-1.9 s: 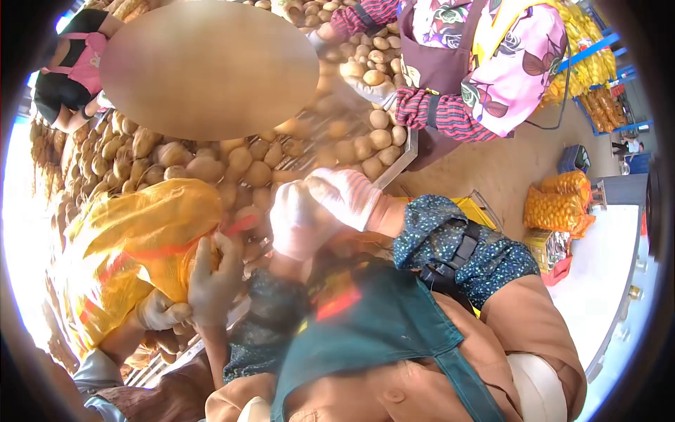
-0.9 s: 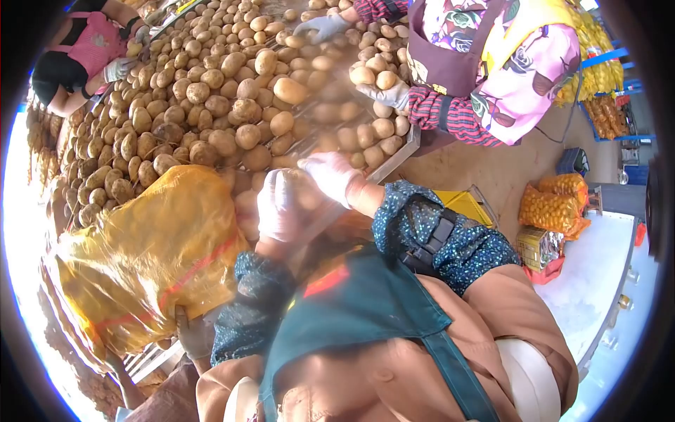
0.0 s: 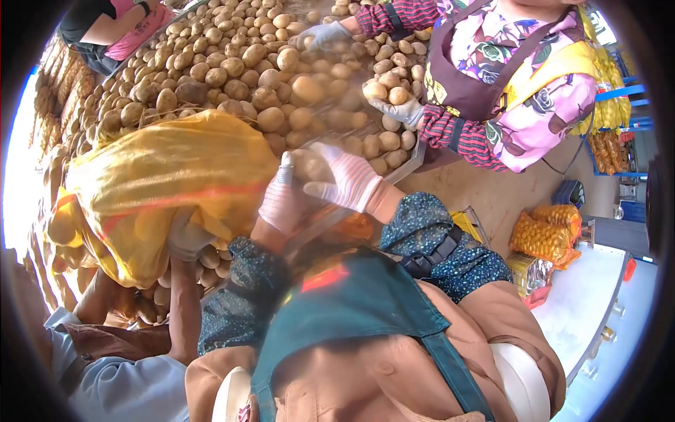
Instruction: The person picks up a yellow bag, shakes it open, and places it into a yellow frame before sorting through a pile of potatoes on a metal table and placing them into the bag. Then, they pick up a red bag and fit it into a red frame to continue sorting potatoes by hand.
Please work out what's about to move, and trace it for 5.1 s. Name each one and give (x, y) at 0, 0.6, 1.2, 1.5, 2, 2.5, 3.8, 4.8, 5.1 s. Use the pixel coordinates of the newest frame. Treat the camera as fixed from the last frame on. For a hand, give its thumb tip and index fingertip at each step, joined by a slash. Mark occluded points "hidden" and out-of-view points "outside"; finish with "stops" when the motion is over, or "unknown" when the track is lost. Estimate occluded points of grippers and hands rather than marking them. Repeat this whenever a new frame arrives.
oval tan potato: (310, 167) (336, 164) (324, 178) (335, 191) (394, 195) (458, 245) hidden hidden hidden
left hand: (287, 153)/(317, 156) (321, 142)/(338, 153) (314, 170)/(334, 165) (330, 182)/(328, 183) (356, 172)/(351, 157) (339, 214)/(335, 199) (260, 123)/(260, 111) (293, 205)/(271, 184) (299, 223)/(271, 199)
right hand: (309, 179)/(315, 150) (334, 160)/(340, 154) (331, 184)/(324, 160) (331, 211)/(330, 180) (394, 211)/(406, 184) (451, 251)/(463, 239) (355, 138)/(373, 113) (379, 152)/(392, 131) (386, 152)/(398, 130)

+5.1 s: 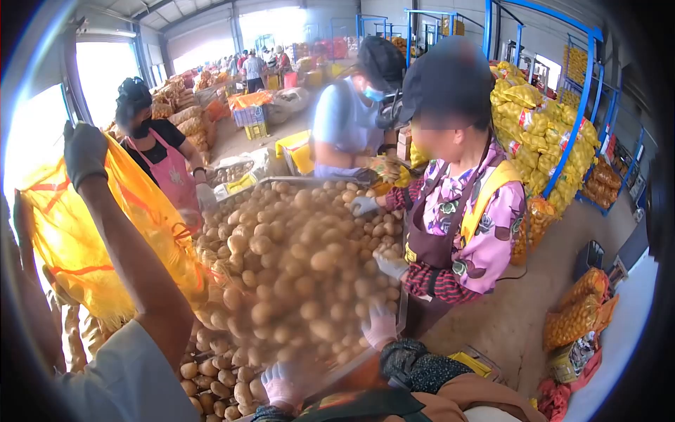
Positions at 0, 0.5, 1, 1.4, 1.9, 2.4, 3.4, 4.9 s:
pair of tan potatoes: hidden hidden hidden hidden (233, 365) (247, 324) (367, 372) hidden
pair of tan potatoes: hidden hidden hidden hidden hidden (290, 335) (413, 375) hidden
left hand: (301, 377)/(278, 359) (311, 386)/(289, 370) (307, 384)/(287, 368) (240, 359)/(225, 340) (218, 352)/(231, 352) (263, 343)/(267, 322) (361, 353)/(380, 356) (301, 341)/(297, 332)
right hand: (363, 321)/(370, 304) (376, 328)/(382, 307) (373, 324)/(379, 305) (318, 333)/(317, 312) (298, 350)/(292, 331) (294, 343)/(287, 324) (425, 362)/(410, 362) (326, 319)/(325, 307)

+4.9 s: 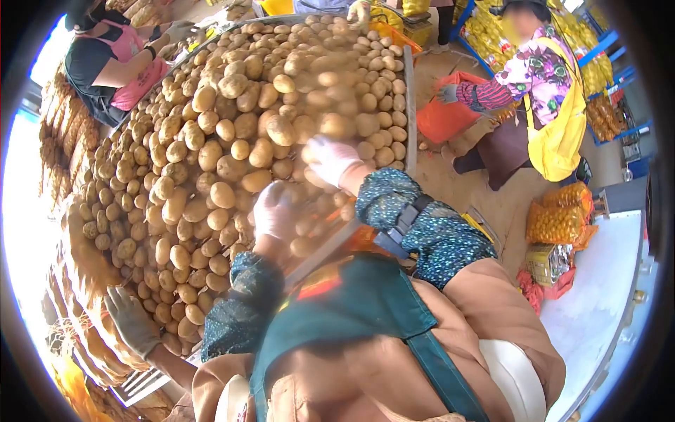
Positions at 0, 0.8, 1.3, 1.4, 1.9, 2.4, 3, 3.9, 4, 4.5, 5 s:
pale round potato: (281, 194) (260, 189) (265, 206) (269, 204) (278, 198) (250, 205) (265, 225) (396, 253) (413, 258) hidden hidden
large yellow potato: (314, 154) (321, 172) (288, 169) (295, 176) (300, 206) (362, 195) (330, 190) (445, 274) (451, 277) hidden hidden
small tan potato: hidden hidden hidden hidden hidden hidden (310, 170) (442, 251) (453, 256) hidden hidden
left hand: (286, 192)/(280, 182) (241, 184)/(260, 171) (253, 174)/(277, 175) (254, 178)/(273, 181) (265, 179)/(272, 179) (238, 181)/(243, 176) (273, 198)/(266, 183) (410, 226)/(413, 232) (427, 234)/(429, 241) (429, 246)/(430, 236) (344, 220)/(332, 192)
right hand: (313, 161)/(311, 146) (334, 163)/(321, 164) (303, 155)/(287, 155) (309, 153)/(293, 160) (282, 194)/(279, 189) (341, 177)/(354, 172) (304, 181)/(320, 163) (453, 252)/(438, 247) (462, 257)/(450, 255) (475, 258)/(466, 258) (366, 192)/(364, 187)

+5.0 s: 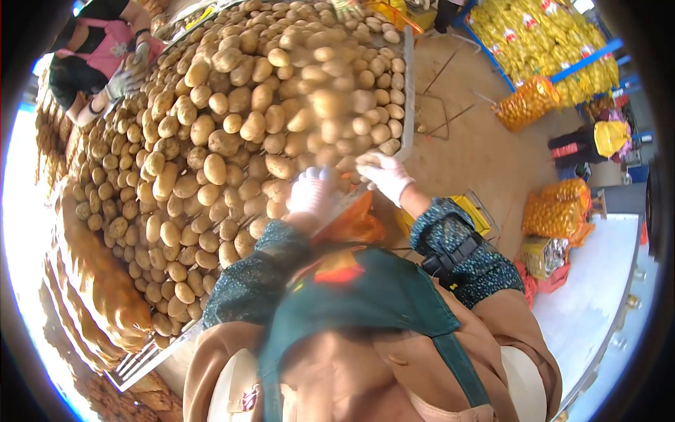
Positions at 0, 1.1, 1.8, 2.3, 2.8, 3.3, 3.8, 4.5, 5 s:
handful of oval potatoes: hidden (220, 174) (212, 196) (233, 194) (224, 189) (251, 194) (384, 202) (467, 235) (455, 222)
pair of yellow potatoes: hidden (296, 152) (284, 166) (274, 177) (320, 117) (314, 143) (433, 241) (463, 280) (467, 251)
left hand: (336, 196)/(325, 167) (225, 178)/(208, 152) (187, 177)/(216, 169) (206, 169)/(239, 161) (194, 169)/(230, 163) (216, 171)/(257, 167) (376, 161)/(400, 180) (478, 233)/(468, 229) (463, 225)/(456, 219)
right hand: (360, 168)/(357, 162) (303, 133)/(294, 136) (281, 159)/(288, 140) (270, 177)/(265, 142) (306, 112)/(332, 87) (307, 140)/(306, 114) (434, 234)/(434, 219) (470, 275)/(469, 262) (471, 241)/(473, 232)

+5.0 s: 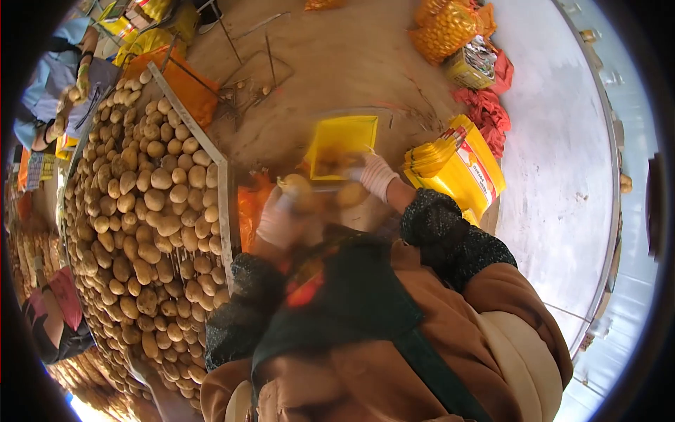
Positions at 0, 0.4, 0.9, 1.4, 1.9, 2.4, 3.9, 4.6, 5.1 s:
handful of oval potatoes: (295, 188) (250, 213) (224, 233) (200, 252) (186, 255) (223, 243) hidden hidden hidden
left hand: (298, 189)/(301, 178) (255, 222)/(255, 200) (243, 237)/(201, 221) (216, 256)/(189, 239) (185, 277)/(181, 234) (236, 245)/(222, 223) (170, 273)/(158, 274) (147, 309)/(152, 302) (170, 276)/(165, 272)
right hand: (341, 173)/(342, 156) (357, 136)/(364, 129) (219, 234)/(219, 215) (200, 231)/(199, 219) (197, 251)/(186, 232) (223, 265)/(216, 239) (169, 240)/(151, 225) (149, 264)/(151, 252) (149, 272)/(144, 262)

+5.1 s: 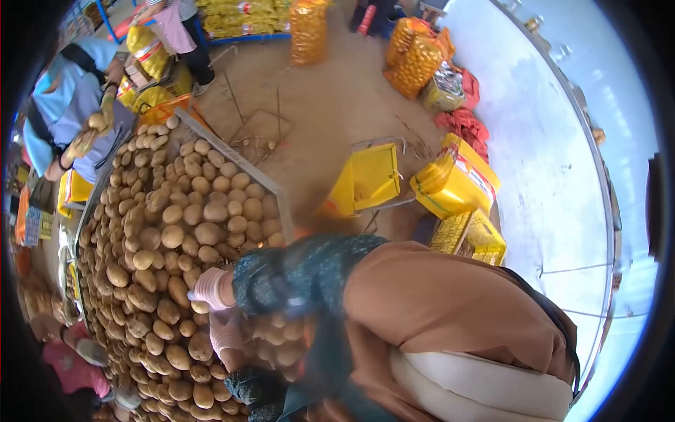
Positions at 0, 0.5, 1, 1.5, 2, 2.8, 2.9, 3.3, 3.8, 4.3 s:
pair of round potatoes: (200, 302) (353, 213) (407, 185) (418, 182) (400, 169) hidden hidden hidden hidden hidden
pair of brown potatoes: hidden hidden (274, 271) (380, 182) (375, 180) hidden hidden hidden hidden hidden
left hand: (236, 308)/(224, 309) (246, 308)/(227, 295) (277, 266)/(268, 252) (371, 173)/(380, 172) (372, 167)/(368, 170) (389, 206)/(373, 199) (410, 198)/(392, 189) (391, 207)/(380, 202) (392, 119)/(385, 120) (381, 64)/(379, 65)
right hand: (209, 307)/(201, 298) (353, 203)/(342, 202) (412, 171)/(398, 179) (419, 171)/(407, 173) (403, 162)/(397, 168) (476, 193)/(476, 198) (478, 203)/(476, 203) (459, 160)/(454, 158) (464, 129)/(461, 132) (481, 105)/(479, 110)

